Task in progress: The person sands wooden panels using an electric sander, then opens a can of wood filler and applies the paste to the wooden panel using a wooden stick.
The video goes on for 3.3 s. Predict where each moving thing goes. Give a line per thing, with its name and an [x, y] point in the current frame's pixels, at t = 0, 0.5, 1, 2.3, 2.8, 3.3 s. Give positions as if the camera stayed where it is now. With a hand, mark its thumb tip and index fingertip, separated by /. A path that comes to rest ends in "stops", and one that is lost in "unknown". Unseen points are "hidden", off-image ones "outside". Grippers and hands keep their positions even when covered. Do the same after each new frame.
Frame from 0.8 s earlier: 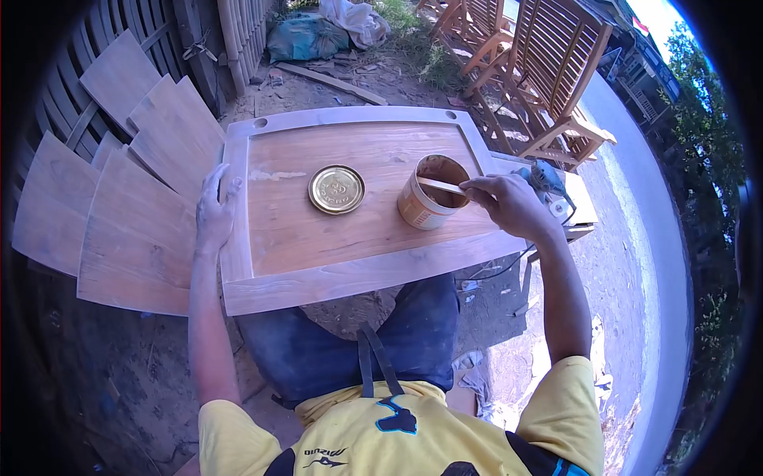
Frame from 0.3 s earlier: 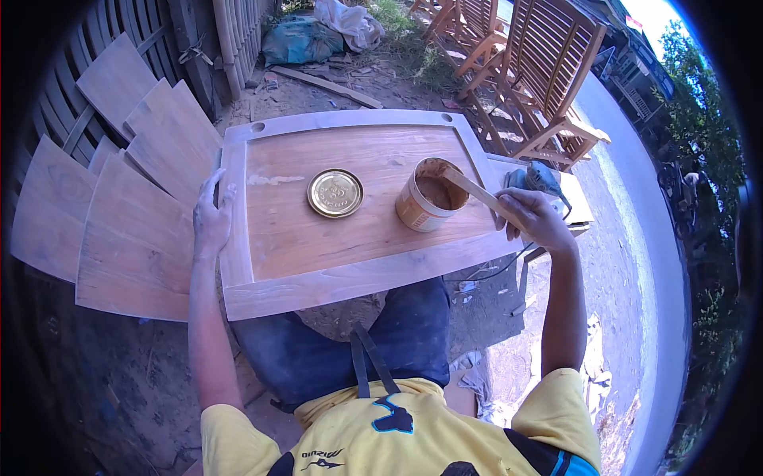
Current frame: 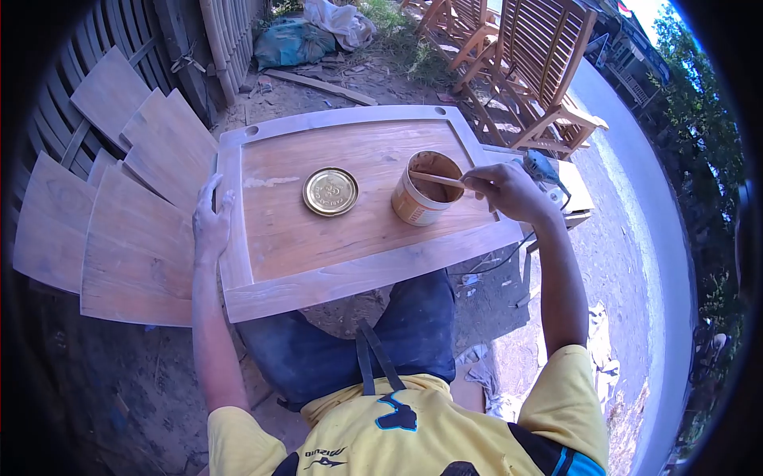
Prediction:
flat wooden stick: [448, 182] [466, 179] [443, 180] [455, 170] [380, 177] [242, 148]
left hand: [229, 193]/[218, 177] [227, 192]/[217, 176] [224, 194]/[219, 179] [370, 210]/[365, 204] [346, 314]/[340, 310] [217, 207]/[210, 191]
right hand: [470, 183]/[466, 180] [490, 189]/[483, 183] [463, 187]/[459, 178] [479, 177]/[467, 169] [411, 195]/[394, 174] [249, 145]/[242, 142]

